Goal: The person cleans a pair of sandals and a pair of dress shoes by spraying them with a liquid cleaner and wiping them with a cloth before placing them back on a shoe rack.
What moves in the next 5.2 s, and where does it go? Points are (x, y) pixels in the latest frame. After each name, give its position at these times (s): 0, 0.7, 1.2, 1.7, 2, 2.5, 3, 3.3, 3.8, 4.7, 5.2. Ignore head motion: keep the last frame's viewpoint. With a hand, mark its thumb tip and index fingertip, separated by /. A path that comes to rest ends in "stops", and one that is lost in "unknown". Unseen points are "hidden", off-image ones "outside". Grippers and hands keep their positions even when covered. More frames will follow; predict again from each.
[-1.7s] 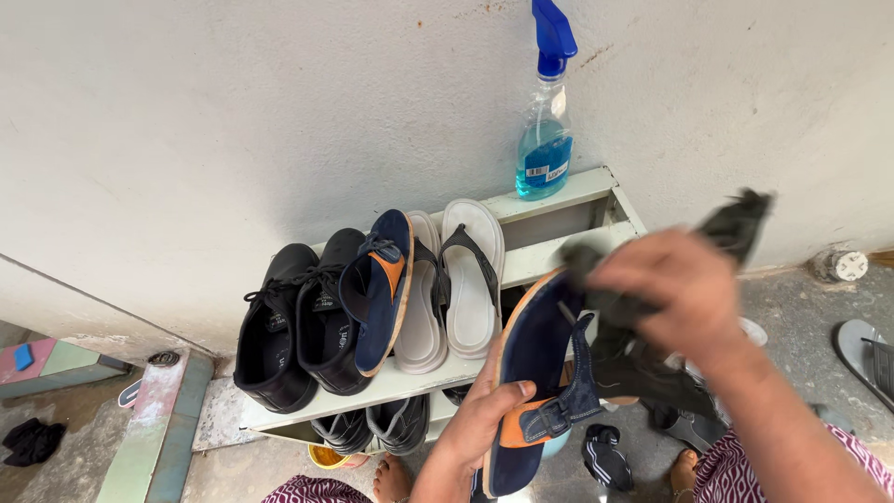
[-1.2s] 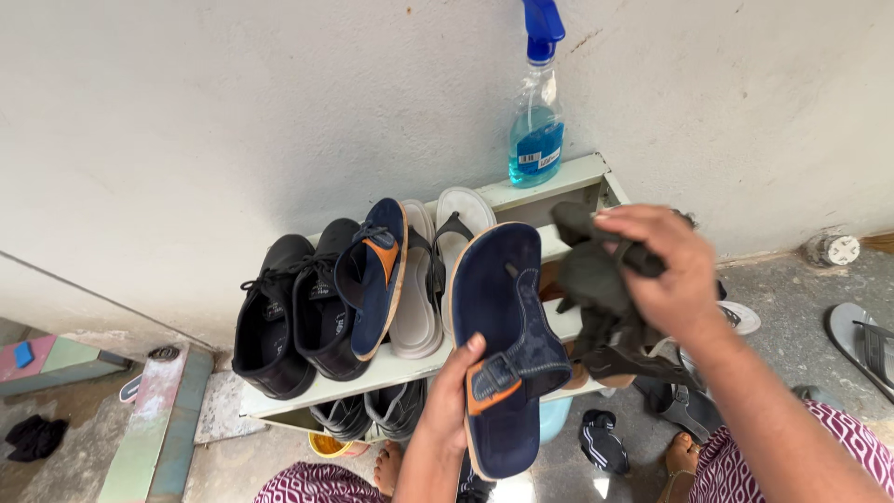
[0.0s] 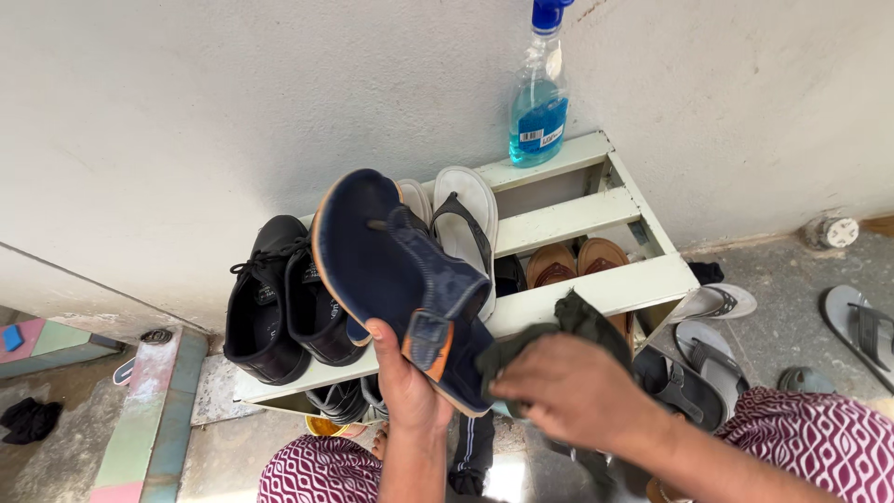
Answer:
navy sandal with orange strap: (405, 291) (373, 301) (317, 314) (413, 275) (470, 276) (532, 315) (546, 366) (551, 387) (526, 341) (515, 310) (469, 294)
dark green cloth: (559, 342) (531, 367) (519, 390) (516, 360) (519, 390) (611, 309) (600, 337) (591, 354) (612, 327) (569, 363) (589, 406)
left hand: (376, 328)/(431, 291) (337, 347)/(387, 299) (317, 375)/(344, 313) (395, 315)/(428, 285) (445, 309)/(478, 288) (521, 330)/(506, 281) (540, 375)/(553, 312) (544, 369)/(545, 314) (503, 361)/(527, 317) (488, 329)/(528, 307) (441, 321)/(459, 288)
right hand: (527, 400)/(495, 383) (556, 368)/(524, 356) (565, 399)/(525, 412) (516, 412)/(485, 415) (531, 375)/(493, 330) (649, 278)/(626, 257) (586, 274)/(583, 254) (552, 329)/(539, 313) (629, 263)/(623, 240) (563, 343)/(555, 322) (626, 404)/(584, 388)

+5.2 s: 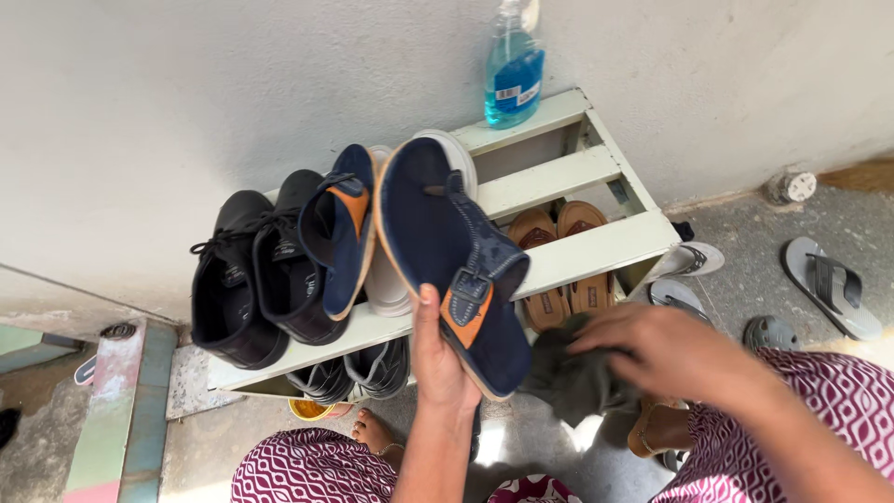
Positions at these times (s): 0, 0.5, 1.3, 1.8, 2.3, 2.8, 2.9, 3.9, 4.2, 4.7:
navy sandal with orange strap: (450, 265) (581, 268) (566, 331) (599, 333) (545, 262) (538, 208) (538, 208) (537, 216) (536, 216) (540, 226)
navy sandal with orange strap: (342, 231) (342, 231) (370, 208) (459, 292) (559, 400) (615, 371) (619, 344) (615, 256) (617, 255) (610, 263)
dark green cloth: (576, 370) (532, 374) stops
left hand: (421, 293)/(439, 258) (490, 317)/(478, 272) (351, 264)/(384, 266) (434, 419)/(444, 403) (489, 473)/(496, 473) (560, 458)/(569, 449) (583, 437)/(588, 432) (561, 283)/(567, 296) (547, 295)/(550, 302) (559, 304)/(566, 320)
right hand: (611, 368)/(569, 354) (615, 348)/(603, 349) (627, 381)/(624, 363) (640, 376)/(648, 368) (557, 274)/(557, 281) (645, 350)/(633, 339) (654, 331)/(643, 335) (635, 308)/(626, 299) (629, 301)/(622, 292) (625, 296)/(619, 307)

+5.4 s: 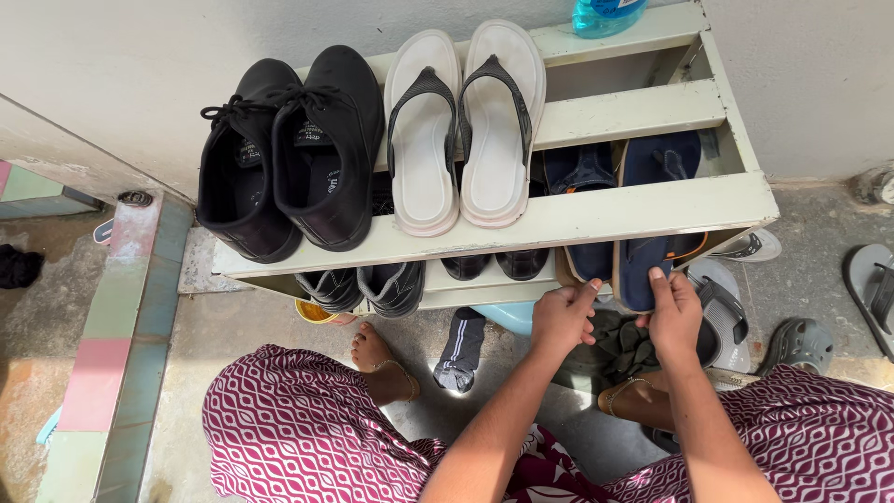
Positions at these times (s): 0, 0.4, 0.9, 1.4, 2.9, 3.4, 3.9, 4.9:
navy sandal with orange strap: (584, 182) (585, 184) (575, 181) (577, 209) (579, 185) stops
navy sandal with orange strap: (654, 240) (664, 237) (650, 174) (646, 206) (649, 179) stops
dark green cloth: (615, 349) (615, 349) (615, 349) (615, 349) (606, 319) (754, 323) outside (800, 256)
blue spray bottle: (608, 14) (608, 14) (608, 14) (608, 14) (608, 14) (608, 14) (608, 14) outside
left hand: (599, 281)/(592, 309) (587, 266)/(593, 274) (579, 278)/(562, 286) (575, 291)/(567, 300) (591, 345)/(593, 327) (614, 363)/(609, 294) (615, 325)/(605, 299) outside
right hand: (662, 270)/(659, 292) (673, 269)/(657, 281) (659, 271)/(683, 269) (629, 292)/(637, 286) (605, 318)/(591, 321) (709, 320)/(696, 299) (667, 325)/(728, 271) (813, 264)/(818, 283)

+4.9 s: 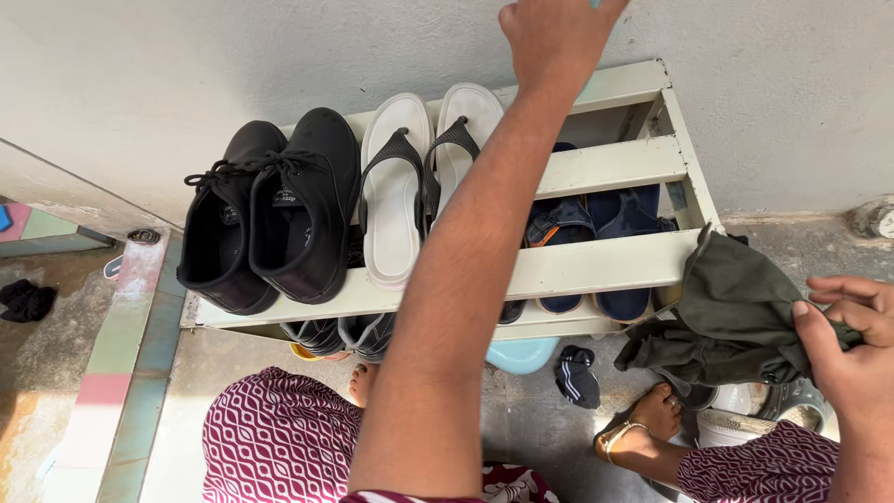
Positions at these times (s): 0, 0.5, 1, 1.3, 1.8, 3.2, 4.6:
dark green cloth: (733, 321) (717, 414) outside outside (600, 433) outside outside
blue spray bottle: (598, 4) (681, 292) (617, 414) (602, 418) (644, 445) (876, 469) (736, 482)
black lace-up shoe: hidden hidden hidden hidden (781, 358) (769, 338) (621, 189)
left hand: outside (700, 316)/(584, 129) (615, 452)/(546, 322) (612, 457)/(545, 331) (581, 344)/(591, 339) (754, 415)/(788, 395) (607, 288)/(575, 245)
right hand: (799, 302)/(805, 322) (800, 366)/(786, 329) (620, 440)/(640, 338) (594, 416)/(610, 375) (635, 431)/(652, 409) (847, 472)/(851, 435) (707, 448)/(720, 436)

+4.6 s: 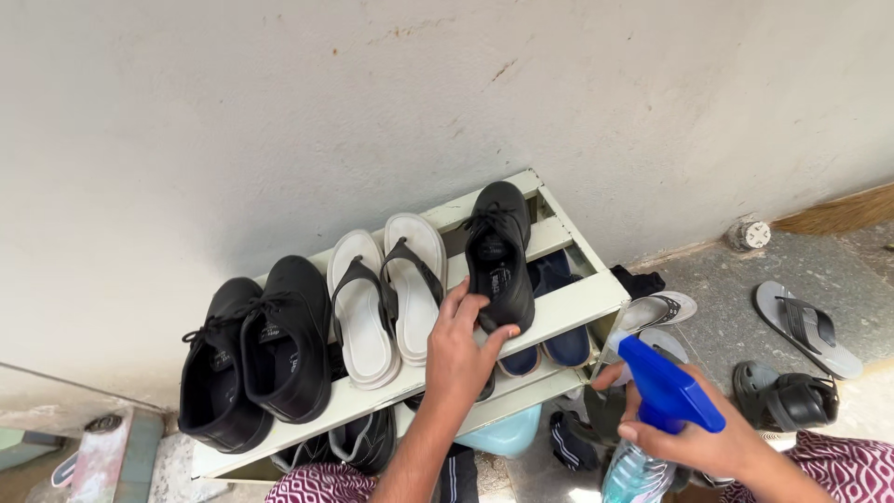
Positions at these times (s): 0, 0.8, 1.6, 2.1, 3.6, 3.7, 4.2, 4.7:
dark green cloth: (609, 408) (572, 412) (613, 359) (617, 354) (634, 358) (635, 358) (577, 436) (618, 423)
blue spray bottle: (647, 450) (566, 383) (605, 345) (617, 334) (622, 348) (623, 350) (592, 402) (583, 408)
black lace-up shoe: (499, 254) (497, 252) (516, 264) (538, 243) (533, 249) (528, 247) (519, 243) (527, 249)
left hand: (516, 330)/(483, 304) (497, 353)/(480, 314) (496, 338)/(490, 316) (482, 318)/(488, 307) (488, 322)/(493, 313) (480, 319)/(486, 305) (498, 312)/(483, 290) (461, 313)/(482, 280)
right hand: (629, 435)/(638, 423) (573, 427)/(596, 428) (631, 369)/(637, 354) (648, 349)/(649, 330) (655, 361)/(660, 345) (653, 367)/(657, 357) (591, 453)/(579, 419) (580, 456)/(576, 427)

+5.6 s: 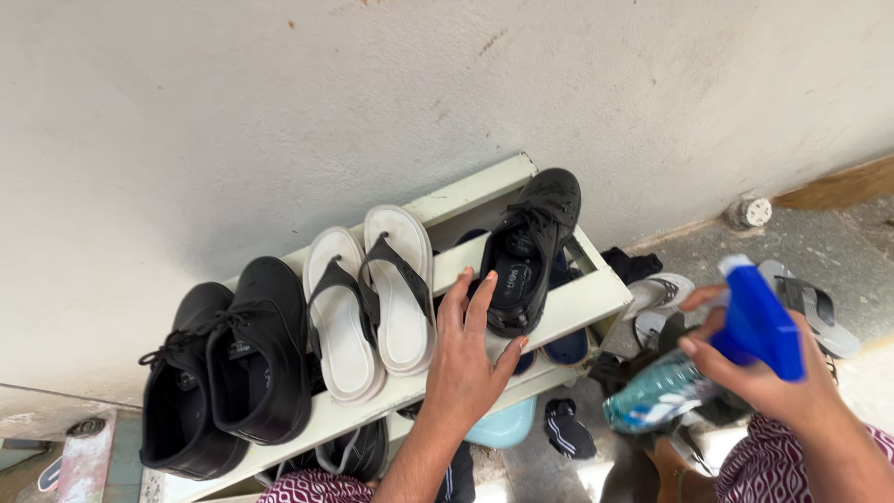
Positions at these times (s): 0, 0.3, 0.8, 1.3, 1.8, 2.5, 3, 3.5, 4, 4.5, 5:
dark green cloth: (698, 398) (678, 425) (636, 394) (667, 405) (698, 459) (622, 365) (628, 345) (573, 199) (641, 196) (635, 301) (695, 209)
blue spray bottle: (684, 374) (616, 395) (621, 407) (601, 424) (617, 396) (619, 405) (621, 415) stops
black lace-up shoe: (531, 251) (528, 242) (528, 242) (528, 242) (528, 242) (528, 242) (528, 242) (533, 248) (548, 239) (552, 240) (557, 232)
left hand: (522, 337)/(489, 274) (527, 337)/(497, 265) (521, 355)/(507, 303) (583, 423)/(590, 404) (618, 447)/(641, 409) (602, 333)/(618, 303) (626, 351)/(591, 312) (552, 315)/(506, 255) (541, 331)/(491, 250) (504, 327)/(497, 264) (557, 280)/(545, 265)
right hand: (680, 346)/(685, 316) (598, 394)/(604, 350) (611, 408)/(643, 387) (697, 428)/(690, 388) (679, 404)/(667, 362) (624, 433)/(635, 326) (658, 373)/(656, 324) (601, 247)/(573, 185) (646, 225)/(650, 175) (660, 334)/(618, 277) (701, 246)/(708, 191)

